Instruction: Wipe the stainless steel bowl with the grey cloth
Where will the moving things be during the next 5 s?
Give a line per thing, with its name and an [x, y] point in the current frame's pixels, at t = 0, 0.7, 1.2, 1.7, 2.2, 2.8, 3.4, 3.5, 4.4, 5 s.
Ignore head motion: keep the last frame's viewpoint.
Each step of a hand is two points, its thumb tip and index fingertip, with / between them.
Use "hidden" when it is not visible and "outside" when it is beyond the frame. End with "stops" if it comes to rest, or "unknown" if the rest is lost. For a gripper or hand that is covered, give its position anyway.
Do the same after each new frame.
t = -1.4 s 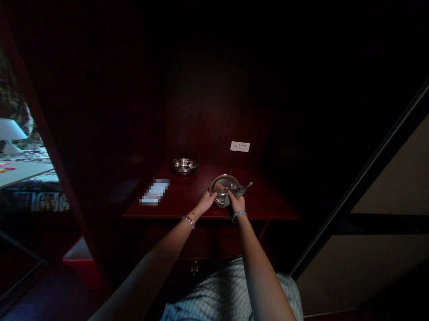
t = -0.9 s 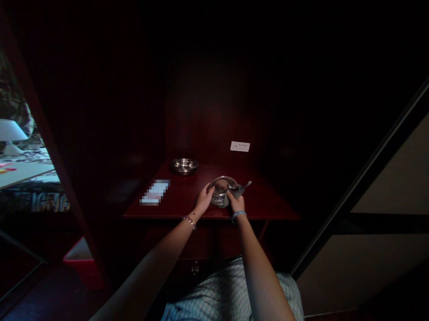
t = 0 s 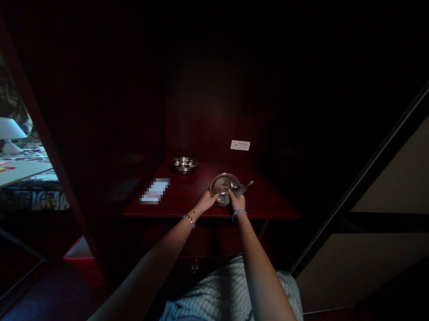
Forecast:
left hand: [219, 194]/[222, 188] [216, 187]/[216, 182] [222, 195]/[221, 190] [218, 192]/[220, 193] [216, 187]/[217, 184] [221, 193]/[222, 188] [219, 195]/[223, 189] [219, 195]/[222, 188] [215, 184]/[217, 181] [218, 193]/[219, 189]

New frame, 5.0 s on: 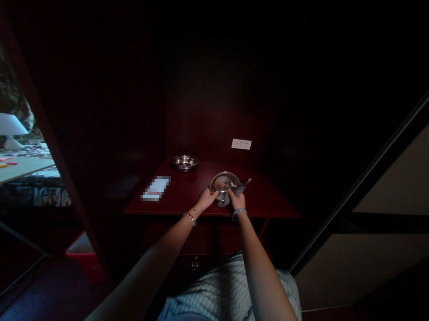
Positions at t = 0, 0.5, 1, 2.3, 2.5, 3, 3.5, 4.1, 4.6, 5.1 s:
left hand: [218, 191]/[220, 188] [217, 189]/[218, 185] [216, 184]/[217, 183] [219, 192]/[220, 191] [218, 192]/[220, 193] [217, 190]/[221, 183] [214, 188]/[216, 182] [222, 193]/[219, 183] [220, 193]/[221, 186] [217, 189]/[217, 179]

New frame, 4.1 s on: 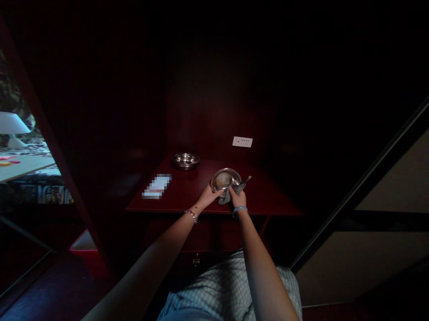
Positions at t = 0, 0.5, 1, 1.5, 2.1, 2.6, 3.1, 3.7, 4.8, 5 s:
left hand: [222, 190]/[220, 181] [221, 191]/[222, 184] [218, 187]/[217, 177] [218, 186]/[217, 177] [217, 184]/[218, 183] [219, 189]/[218, 182] [217, 188]/[218, 183] [218, 188]/[218, 181] [215, 181]/[216, 179] [216, 182]/[217, 179]

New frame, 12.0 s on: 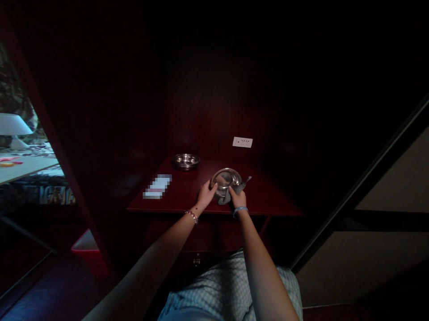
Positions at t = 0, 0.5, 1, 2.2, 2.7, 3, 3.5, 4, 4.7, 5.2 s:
stainless steel bowl: [226, 182] [224, 183] [222, 183] [217, 181] [214, 178] [216, 180] [224, 183] stops
left hand: [217, 184]/[218, 183] [216, 184]/[217, 182] [212, 182]/[215, 182] [208, 181]/[209, 178] [206, 181]/[206, 176] [208, 181]/[208, 176] [214, 179]/[216, 175] [214, 180]/[216, 178] [222, 192]/[223, 188] [219, 190]/[222, 188]

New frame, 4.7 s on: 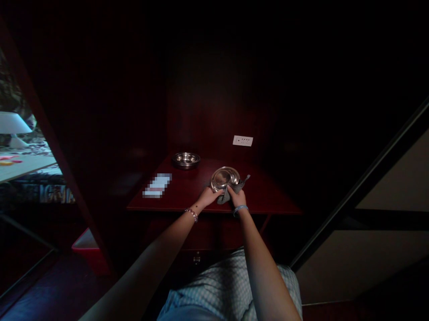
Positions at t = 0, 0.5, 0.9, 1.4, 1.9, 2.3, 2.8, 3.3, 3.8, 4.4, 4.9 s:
left hand: [222, 191]/[223, 187] [220, 189]/[222, 187] [216, 186]/[217, 184] [220, 185]/[219, 179] [219, 187]/[222, 187] [217, 180]/[219, 179] [223, 191]/[222, 188] [216, 184]/[216, 184] [222, 189]/[222, 184] [219, 188]/[221, 187] [216, 185]/[214, 177]

